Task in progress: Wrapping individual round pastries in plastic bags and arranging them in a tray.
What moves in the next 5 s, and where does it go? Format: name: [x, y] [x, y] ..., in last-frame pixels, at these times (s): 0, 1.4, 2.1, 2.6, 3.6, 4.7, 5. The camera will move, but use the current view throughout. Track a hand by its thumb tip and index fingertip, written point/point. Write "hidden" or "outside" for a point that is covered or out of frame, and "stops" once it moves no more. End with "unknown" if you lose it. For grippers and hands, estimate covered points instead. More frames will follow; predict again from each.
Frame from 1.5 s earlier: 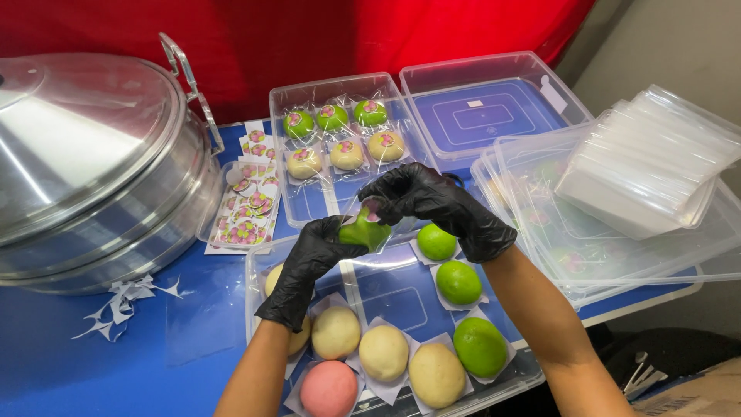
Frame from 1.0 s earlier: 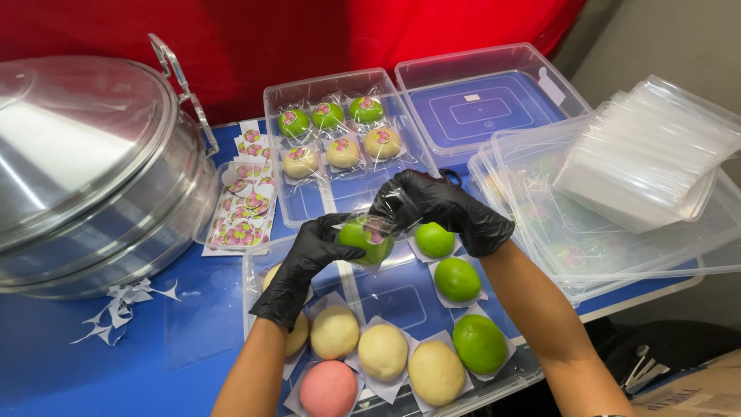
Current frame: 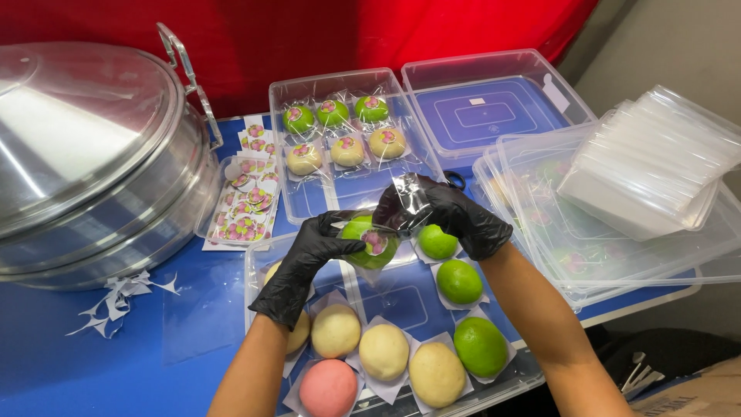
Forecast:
round green pastry: [368, 242] [360, 224] [352, 215] [360, 200] [369, 217] [368, 217] [363, 221]
clear plastic bag with sticker: [377, 231] [366, 220] [359, 210] [365, 198] [369, 212] [368, 212] [366, 218]
left hand: [368, 246]/[360, 213] [360, 236]/[351, 212] [349, 223]/[336, 206] [363, 212]/[345, 191] [321, 198]/[334, 199] [323, 193]/[325, 205] [317, 190]/[323, 204]
right hand: [383, 218]/[373, 202] [419, 220]/[402, 181] [416, 159]/[427, 98] [393, 179]/[399, 163] [405, 182]/[407, 174] [402, 179]/[420, 143] [408, 184]/[421, 172]

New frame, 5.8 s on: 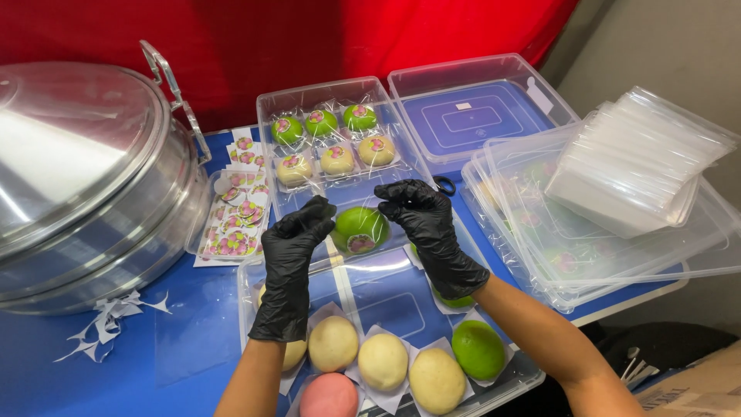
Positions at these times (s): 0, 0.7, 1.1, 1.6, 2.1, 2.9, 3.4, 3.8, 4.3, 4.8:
round green pastry: [360, 229] [365, 227] [362, 223] [352, 224] [354, 231] [360, 231] [364, 223] [370, 227] [374, 233] [379, 235]
clear plastic bag with sticker: [359, 226] [363, 223] [359, 219] [351, 221] [352, 227] [355, 230] [360, 220] [364, 226] [368, 230] [374, 231]
left hand: [337, 223]/[323, 209] [337, 218]/[324, 216] [327, 218]/[318, 211] [317, 211]/[307, 204] [317, 217]/[306, 220] [286, 208]/[256, 194] [315, 220]/[315, 222] [286, 210]/[287, 201] [347, 232]/[330, 213] [354, 246]/[340, 222]
right hand: [371, 209]/[378, 193] [385, 206]/[390, 184] [398, 202]/[395, 182] [402, 198]/[382, 198] [382, 211]/[384, 201] [389, 192]/[387, 191] [394, 190]/[391, 188] stops

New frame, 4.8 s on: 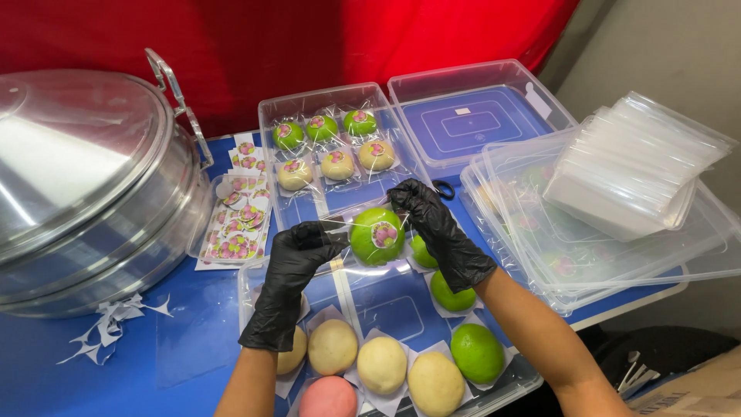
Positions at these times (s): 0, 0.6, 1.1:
round green pastry: [376, 236] [364, 234] [343, 224]
clear plastic bag with sticker: [372, 233] [361, 231] [343, 223]
left hand: [352, 248]/[337, 224] [336, 235]/[319, 229] [303, 223]/[296, 223]
right hand: [393, 191]/[394, 192] [388, 191]/[389, 193] [379, 219]/[381, 174]

